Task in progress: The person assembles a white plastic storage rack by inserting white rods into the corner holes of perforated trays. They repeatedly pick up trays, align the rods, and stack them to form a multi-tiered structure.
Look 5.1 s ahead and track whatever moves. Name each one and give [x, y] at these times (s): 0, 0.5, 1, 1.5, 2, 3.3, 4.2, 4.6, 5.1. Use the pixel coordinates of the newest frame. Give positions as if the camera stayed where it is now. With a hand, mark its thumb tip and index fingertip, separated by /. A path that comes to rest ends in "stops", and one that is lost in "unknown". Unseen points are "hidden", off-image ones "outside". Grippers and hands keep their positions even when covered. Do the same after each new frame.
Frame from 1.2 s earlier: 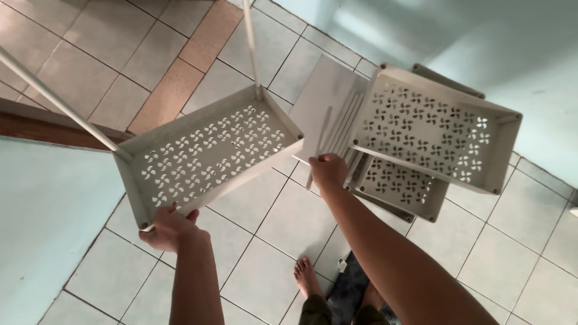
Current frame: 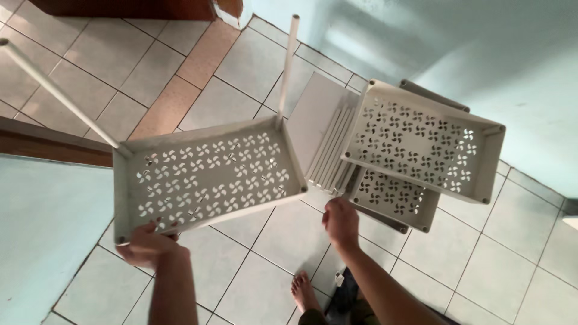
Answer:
white perforated tray: [210, 179] [218, 162] [244, 145] [247, 156] [242, 176] [210, 192] [201, 206] [200, 223] [213, 218]
white plastic rod: [287, 68] [366, 11] [425, 30] [419, 87] [367, 110] [306, 165] [287, 119] [334, 154] [340, 148]
white plastic rod: [61, 97] [22, 12] outside outside outside [158, 30] [176, 78] [176, 109] [197, 103]
left hand: [150, 228]/[131, 223] [111, 204]/[110, 196] [266, 217]/[257, 202] [242, 233]/[242, 214] [242, 231]/[251, 230] [214, 248]/[224, 252] [201, 264]/[201, 255] [200, 279]/[201, 271] [212, 278]/[212, 265]
right hand: [331, 204]/[325, 210] [344, 115]/[348, 91] [381, 121]/[381, 125] [364, 147]/[391, 177] [343, 148]/[338, 172] [294, 183]/[297, 209] [269, 162]/[281, 178] [328, 176]/[326, 179] [330, 166]/[337, 168]

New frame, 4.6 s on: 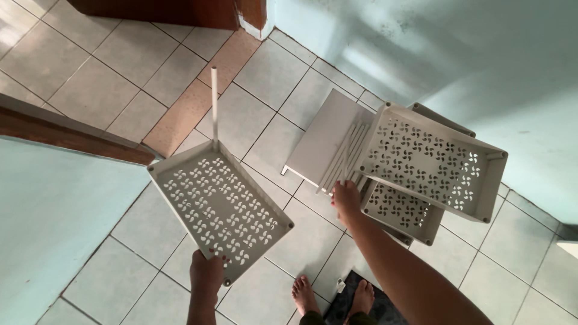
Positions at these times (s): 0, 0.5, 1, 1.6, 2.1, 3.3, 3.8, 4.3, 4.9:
white perforated tray: [219, 209] [231, 206] [238, 207] [275, 230] [295, 241] [269, 224] [277, 194] [265, 191] [253, 200]
white plastic rod: [214, 105] [232, 102] [239, 101] [336, 115] [383, 130] [337, 95] [364, 86] [392, 67] [334, 144]
left hand: [214, 259]/[214, 253] [225, 260]/[224, 249] [232, 257]/[230, 247] [240, 287]/[242, 266] [266, 247]/[253, 233] [229, 138]/[224, 155] [241, 128]/[225, 138] [239, 135]/[217, 143] [221, 152]/[199, 160]
right hand: [337, 184]/[335, 186] [340, 175]/[346, 177] [339, 175]/[352, 177] [314, 118]/[313, 119] [348, 124]/[339, 144] [300, 114]/[310, 128] [321, 77]/[320, 103] [350, 56]/[334, 84] [322, 174]/[328, 166]

